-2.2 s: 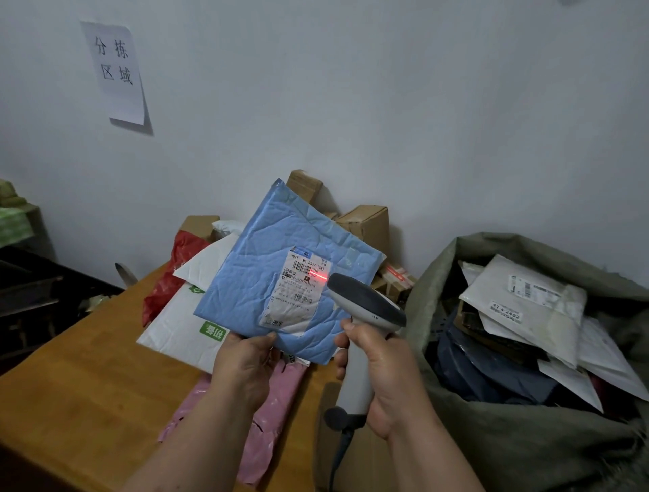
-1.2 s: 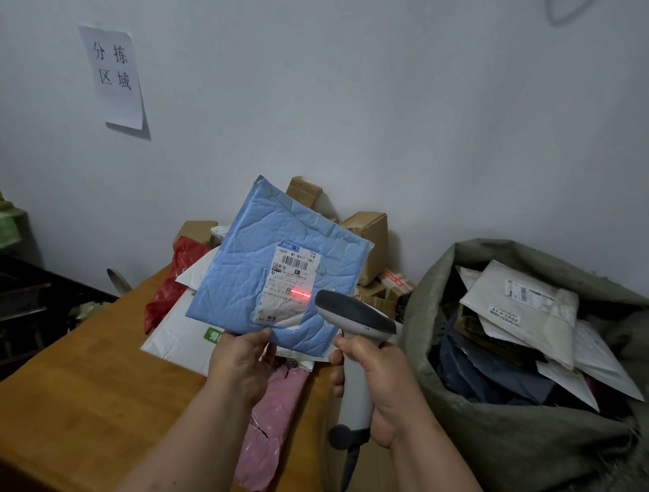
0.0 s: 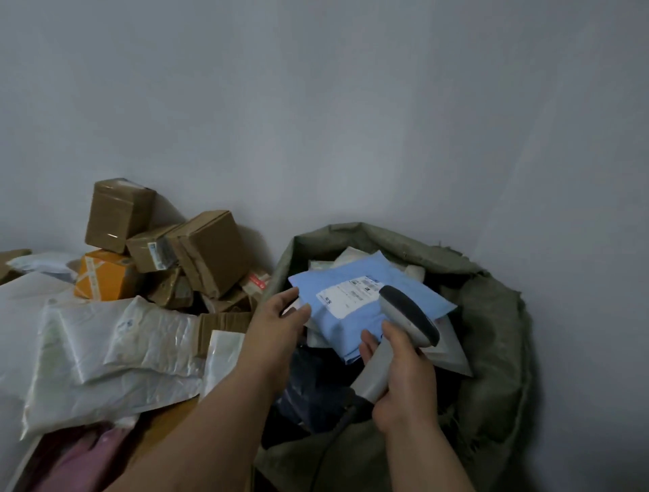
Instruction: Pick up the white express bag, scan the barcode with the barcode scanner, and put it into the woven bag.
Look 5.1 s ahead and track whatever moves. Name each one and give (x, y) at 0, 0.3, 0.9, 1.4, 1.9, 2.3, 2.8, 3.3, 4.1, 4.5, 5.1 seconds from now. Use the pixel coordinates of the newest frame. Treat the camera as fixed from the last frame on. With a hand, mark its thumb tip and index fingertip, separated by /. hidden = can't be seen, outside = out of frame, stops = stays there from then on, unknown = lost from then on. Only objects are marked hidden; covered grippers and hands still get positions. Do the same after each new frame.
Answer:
gray barcode scanner: (393, 340) (394, 296) (175, 354) (174, 366) (167, 361) (171, 350) (79, 423) outside outside (20, 486) (280, 416)
blue padded mailer: (365, 299) (371, 286) stops
glossy white bubble mailer: (154, 337) (154, 337) (154, 337) (151, 333) (127, 289) (94, 337) outside outside outside outside (222, 342)
left hand: (309, 302)/(301, 286) (264, 305)/(263, 291) (94, 361)/(92, 351) (124, 356)/(109, 351) (85, 320)/(90, 324) (43, 386)/(43, 354) outside outside outside outside (176, 359)/(163, 324)
right hand: (377, 322)/(380, 320) (372, 285)/(391, 285) (150, 350)/(157, 354) (155, 362)/(160, 363) (148, 357)/(155, 358) (154, 330)/(167, 332) (43, 417)/(73, 405) outside outside outside (255, 408)/(273, 397)

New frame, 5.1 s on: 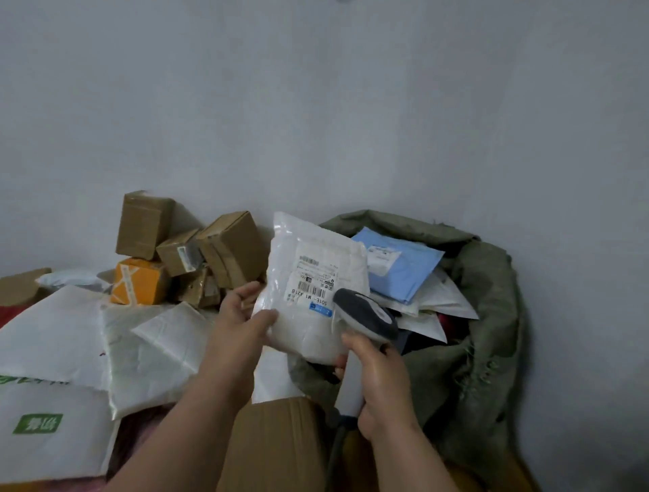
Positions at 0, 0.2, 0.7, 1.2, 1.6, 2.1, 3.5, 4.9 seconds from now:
gray barcode scanner: (359, 340) (429, 318) (491, 306) (526, 310) (555, 274) (553, 272) (283, 317) (277, 311)
glossy white bubble mailer: (312, 287) (382, 266) (440, 275) (449, 296) (448, 292) (458, 287) (462, 280) (462, 280)
narrow white padded envelope: (274, 375) (274, 375) (274, 375) (274, 375) (274, 375) (274, 375) (274, 375) (217, 326)
left hand: (274, 307)/(261, 282) (374, 269)/(374, 237) (460, 273)/(450, 246) (461, 289)/(444, 280) (465, 311)/(453, 298) (492, 284)/(482, 286) (222, 354)/(225, 356) (192, 329)/(185, 322)
right hand: (341, 335)/(349, 330) (413, 308)/(416, 306) (480, 296)/(473, 307) (513, 301)/(518, 308) (540, 263)/(539, 267) (536, 264)/(545, 257) (265, 309)/(272, 308) (261, 301)/(263, 307)

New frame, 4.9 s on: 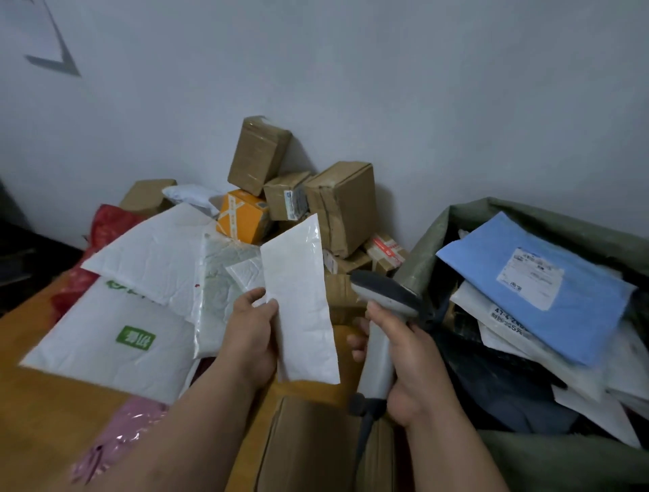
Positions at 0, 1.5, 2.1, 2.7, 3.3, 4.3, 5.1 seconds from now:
gray barcode scanner: (381, 325) outside outside outside outside outside outside
narrow white padded envelope: (300, 302) (166, 385) (210, 390) (219, 401) (236, 393) (237, 339) (601, 313)
left hand: (273, 301)/(268, 289) (146, 417)/(150, 389) (185, 429)/(180, 414) (179, 453)/(182, 429) (196, 455)/(200, 439) (191, 397)/(190, 381) (581, 332)/(577, 313)
right hand: (364, 307)/(362, 308) outside outside outside outside outside outside

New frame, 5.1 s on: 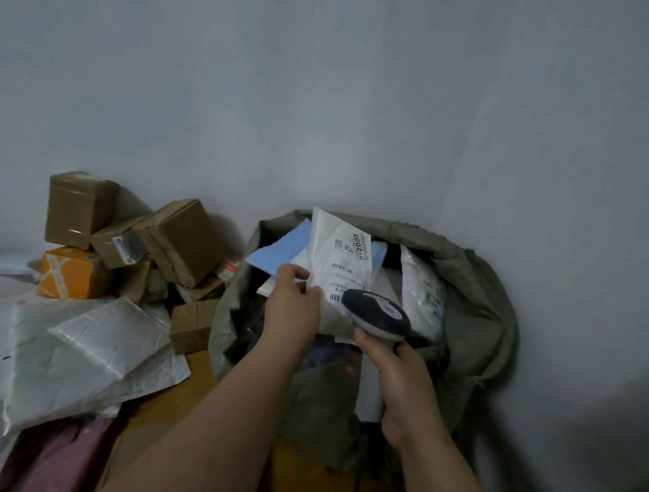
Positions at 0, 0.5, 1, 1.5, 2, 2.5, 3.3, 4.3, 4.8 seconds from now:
gray barcode scanner: (373, 340) (413, 310) (352, 292) (126, 373) (124, 338) (145, 332) (57, 374) (46, 421) (41, 439)
narrow white padded envelope: (340, 269) (385, 271) (390, 276) stops
small square white mailer: (112, 335) (112, 335) (112, 335) (112, 335) (112, 335) (104, 325) (28, 367) (15, 353) (14, 354)
left hand: (311, 282)/(306, 270) (376, 290)/(373, 265) (274, 272)/(273, 259) (39, 383)/(43, 372) (84, 348)/(76, 351) (68, 324)/(66, 319) outside outside outside
right hand: (353, 330)/(360, 322) (402, 295)/(402, 296) (337, 283)/(340, 279) (92, 366)/(114, 364) (103, 333)/(116, 335) (127, 327)/(138, 329) outside/(36, 364) outside/(15, 418) outside/(16, 437)

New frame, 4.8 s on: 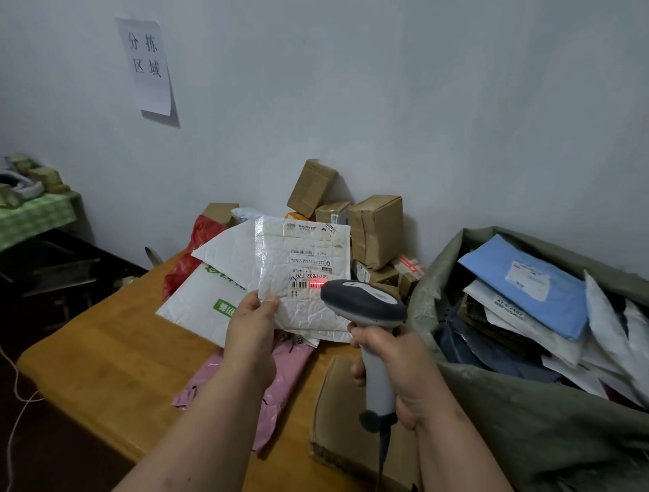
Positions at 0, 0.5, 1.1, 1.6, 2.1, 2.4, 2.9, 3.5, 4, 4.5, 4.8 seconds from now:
gray barcode scanner: (371, 337) (388, 341) (435, 335) (558, 331) (600, 320) (565, 306) (389, 313) (298, 296) (320, 299) (324, 264) (345, 267)
small square white mailer: (304, 277) (310, 280) (369, 279) (481, 280) (540, 278) (545, 273) stops
large off-white bubble mailer: (290, 289) (290, 289) (290, 289) (290, 289) (290, 289) (290, 289) (290, 289) (290, 289) (305, 296) (308, 267) (317, 288)
left hand: (275, 297)/(284, 290) (286, 298)/(295, 293) (340, 292)/(347, 285) (472, 280)/(461, 252) (544, 286)/(530, 267) (500, 268)/(496, 258) (306, 307)/(307, 302) (224, 296)/(225, 292) (285, 309)/(280, 299) (286, 232)/(289, 223) (262, 208)/(265, 204)
right hand: (348, 333)/(347, 330) (366, 335)/(367, 340) (411, 323)/(415, 318) (541, 314)/(538, 310) (588, 306)/(584, 300) (553, 294)/(545, 291) (374, 300)/(370, 308) (282, 285)/(286, 295) (307, 290)/(311, 294) (288, 267)/(324, 253) (318, 255)/(338, 259)

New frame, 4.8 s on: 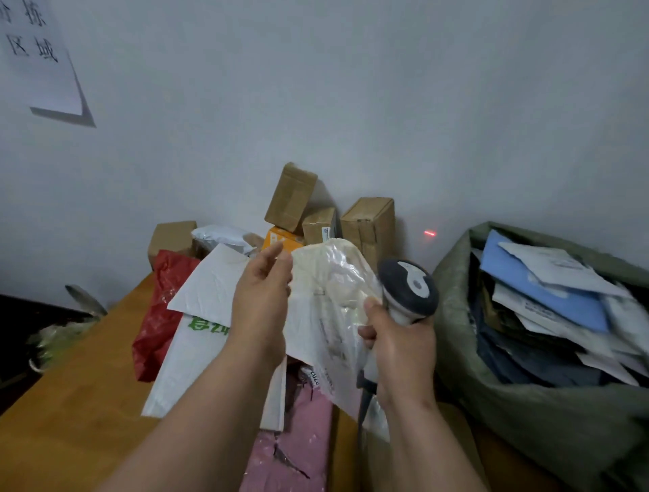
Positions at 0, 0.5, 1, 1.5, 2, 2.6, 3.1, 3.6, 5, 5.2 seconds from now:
gray barcode scanner: (401, 309) (429, 335) (493, 335) (455, 389) (436, 407) (435, 401) (420, 389) (420, 379) outside outside
large off-white bubble mailer: (333, 320) (309, 338) (319, 332) (294, 304) (291, 305) (277, 280) (270, 270) (281, 270) (573, 294) (558, 292)
left hand: (285, 251)/(287, 244) (239, 327)/(250, 334) (298, 362)/(295, 347) (274, 333)/(261, 324) (258, 326)/(249, 321) (268, 325)/(260, 312) (271, 324)/(265, 305) (282, 318)/(280, 298) (608, 294)/(559, 272) (597, 288)/(549, 272)
right hand: (367, 301)/(384, 298) (385, 324)/(389, 318) (469, 319)/(471, 311) (438, 419)/(433, 411) (424, 441)/(416, 434) (410, 404)/(382, 388) (392, 384)/(371, 377) (386, 372)/(381, 371) outside outside

